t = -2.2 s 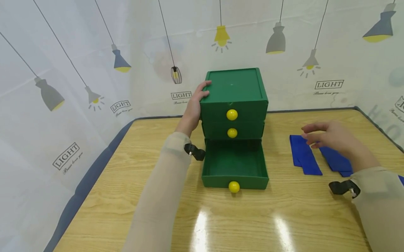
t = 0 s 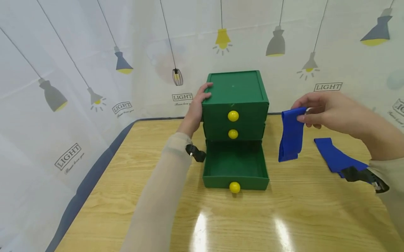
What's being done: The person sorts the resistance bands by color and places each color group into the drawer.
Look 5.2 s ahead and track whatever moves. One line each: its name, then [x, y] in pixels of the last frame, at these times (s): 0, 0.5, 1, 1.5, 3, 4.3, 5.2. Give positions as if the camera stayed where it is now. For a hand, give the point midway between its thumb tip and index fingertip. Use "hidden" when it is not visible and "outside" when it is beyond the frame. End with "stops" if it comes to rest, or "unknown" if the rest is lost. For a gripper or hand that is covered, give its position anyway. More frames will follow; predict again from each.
blue resistance band: [292, 135] [261, 157] [244, 170] [235, 169] stops
blue resistance band: [336, 157] [336, 157] [336, 157] [336, 157] [336, 157] [317, 146] [263, 152]
right hand: [290, 117] [256, 145] [237, 161] [234, 157] [321, 133] [314, 127] [256, 142]

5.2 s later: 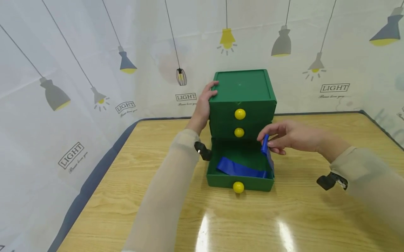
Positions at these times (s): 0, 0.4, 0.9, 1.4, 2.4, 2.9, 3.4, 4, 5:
blue resistance band: [268, 154] [261, 160] [252, 160] [245, 163] [240, 162] stops
right hand: [261, 144] [243, 148] [236, 151] [232, 152] [284, 134] [327, 140] [338, 150] [339, 155] [339, 155]

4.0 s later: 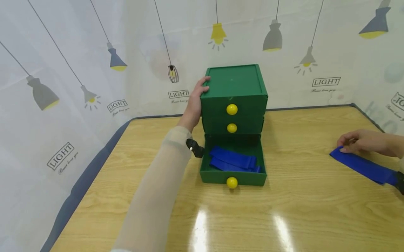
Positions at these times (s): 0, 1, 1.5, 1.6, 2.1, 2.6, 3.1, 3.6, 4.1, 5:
blue resistance band: [364, 167] [363, 167] [354, 163] [338, 156] [297, 154] [260, 165] [246, 156] [231, 155] [229, 151] [229, 151]
right hand: [331, 149] [331, 148] [326, 143] [319, 141] [290, 145] [265, 154] [238, 143] [232, 142] [234, 138] [227, 178]

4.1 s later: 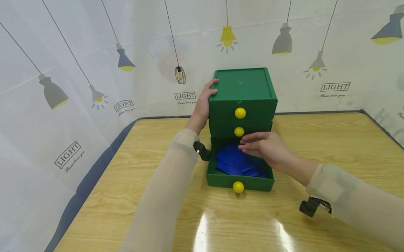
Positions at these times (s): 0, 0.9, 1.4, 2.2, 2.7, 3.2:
green drawer with yellow knob: [240, 167] [239, 166] [241, 162] [240, 153] [239, 147] [240, 143]
right hand: [242, 141] [234, 182] [237, 182] [238, 166] [238, 153] [239, 146]

